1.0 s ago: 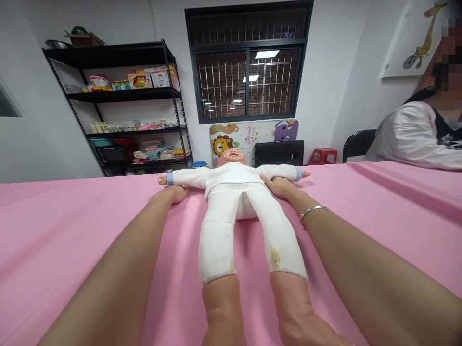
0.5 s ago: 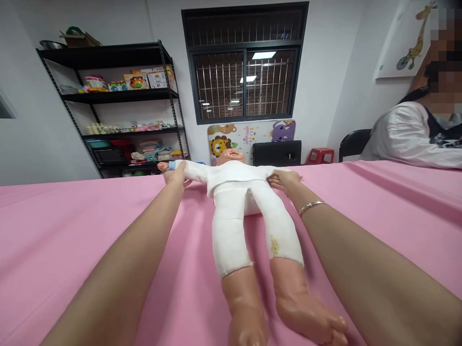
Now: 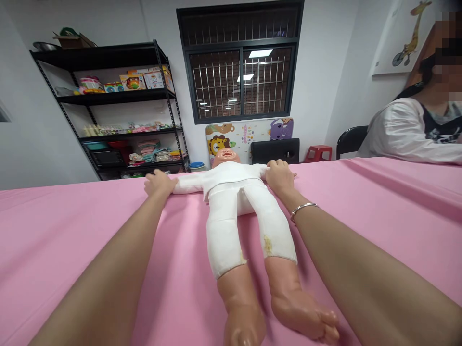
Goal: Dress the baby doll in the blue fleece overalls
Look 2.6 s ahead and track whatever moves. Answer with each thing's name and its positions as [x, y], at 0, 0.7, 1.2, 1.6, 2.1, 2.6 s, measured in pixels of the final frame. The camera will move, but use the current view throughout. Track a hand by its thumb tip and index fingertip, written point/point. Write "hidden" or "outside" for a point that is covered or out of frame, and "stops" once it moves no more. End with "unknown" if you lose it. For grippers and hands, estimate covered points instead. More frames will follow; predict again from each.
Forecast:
right hand: [271, 170]/[269, 169] [253, 180]/[257, 185] unknown

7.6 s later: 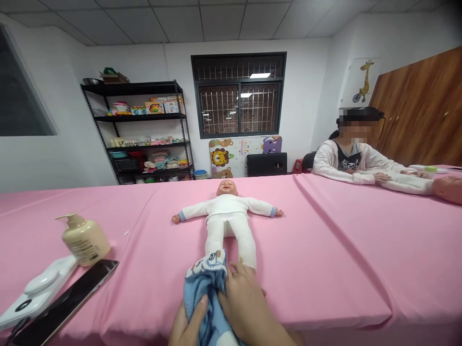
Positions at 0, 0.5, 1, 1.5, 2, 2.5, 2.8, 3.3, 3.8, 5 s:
baby doll in white top: [228, 219] [225, 220] [227, 214] [226, 204] [227, 204] [227, 203] [227, 203] [229, 204] stops
blue fleece overalls: [209, 303] [216, 284] [229, 266] [225, 245] [227, 241] [227, 241] [227, 239] [223, 245] [229, 245] [226, 236]
left hand: [204, 297]/[201, 284] [202, 249]/[204, 242] [220, 229]/[222, 222] [210, 215]/[211, 214] [213, 213]/[218, 212] [216, 218]/[218, 219] [213, 215]/[214, 211] [207, 218]/[202, 223] [222, 224]/[222, 221] [216, 214]/[218, 215]
right hand: [223, 288]/[219, 276] [222, 253]/[215, 250] [229, 251]/[226, 255] [230, 232]/[229, 233] [232, 224]/[230, 223] [232, 227]/[225, 218] [238, 229]/[228, 219] [226, 232]/[223, 224] [232, 237]/[226, 228] [236, 221]/[237, 221]

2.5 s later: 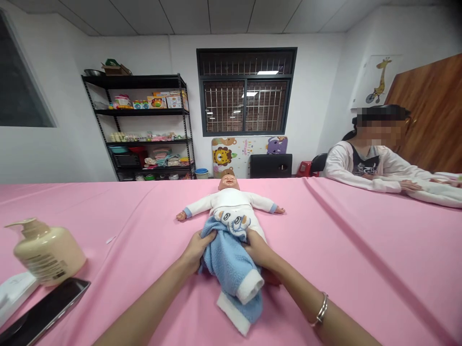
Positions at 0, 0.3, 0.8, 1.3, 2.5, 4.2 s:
blue fleece overalls: [231, 261] [230, 259] [226, 266] [232, 266] [229, 252] [229, 262]
left hand: [218, 230]/[220, 230] [214, 227]/[215, 220] [206, 228]/[200, 234] [226, 240]/[224, 233] [217, 224]/[220, 224] [239, 256]/[246, 262]
right hand: [237, 243]/[229, 230] [245, 246]/[232, 232] [229, 251]/[225, 238] [236, 255]/[230, 242] [242, 234]/[242, 234] [251, 216]/[242, 211]

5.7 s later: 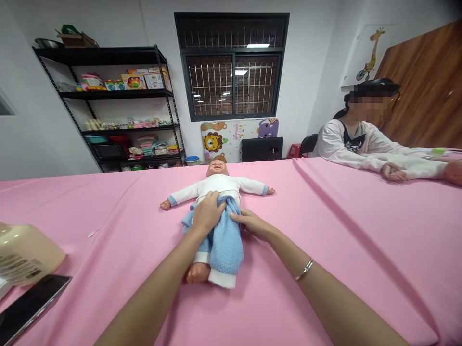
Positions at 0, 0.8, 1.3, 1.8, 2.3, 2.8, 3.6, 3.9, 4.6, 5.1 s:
blue fleece overalls: [219, 237] [218, 232] [216, 227] [218, 229] stops
left hand: [224, 201]/[221, 202] [222, 210]/[223, 207] [214, 205]/[215, 203] [214, 205]/[219, 206] [217, 206]/[221, 208] [219, 231]/[225, 210] [219, 208]/[219, 206] [225, 214]/[227, 212] [219, 230]/[232, 210] [215, 215]/[227, 212]
right hand: [229, 215]/[225, 217] [235, 219]/[230, 213] [228, 235]/[223, 207] [237, 221]/[227, 212] [239, 218]/[238, 214] [240, 218]/[239, 213] [233, 230]/[227, 214] [238, 222]/[229, 215] [240, 222]/[233, 212] [241, 223]/[235, 214]

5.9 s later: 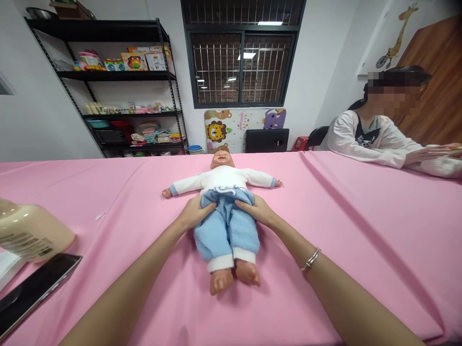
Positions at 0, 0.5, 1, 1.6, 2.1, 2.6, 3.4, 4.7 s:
baby doll in white top: [225, 197] [228, 202] [227, 204] [226, 200] [232, 196] [229, 209] [230, 206] [230, 216]
blue fleece overalls: [227, 221] [230, 225] [228, 223] [226, 218] [233, 211] [231, 223] [233, 222] [235, 236]
left hand: [219, 204]/[218, 201] [208, 200]/[208, 207] [207, 205]/[210, 194] [208, 195]/[210, 194] [205, 192]/[215, 195] [199, 200]/[206, 199] [209, 195]/[212, 193] [207, 195]/[205, 200]
right hand: [235, 203]/[233, 194] [251, 199]/[246, 194] [253, 198]/[248, 189] [247, 199]/[244, 198] [253, 185]/[247, 185] [256, 184]/[253, 181] unknown

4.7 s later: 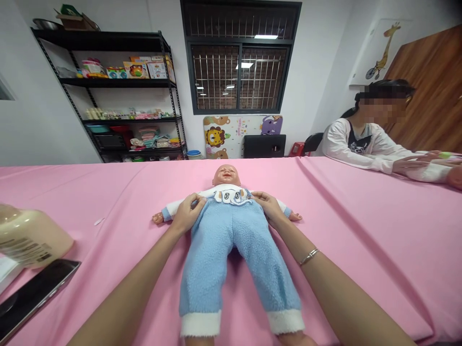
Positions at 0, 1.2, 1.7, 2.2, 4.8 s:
baby doll in white top: [231, 221] [231, 221] [231, 221] [230, 225] [223, 226]
left hand: [206, 200]/[204, 205] [199, 199]/[199, 193] unknown
right hand: [249, 198]/[250, 195] [251, 195]/[248, 198] [160, 187]/[159, 178] [167, 220]/[163, 213] [210, 187]/[207, 185]

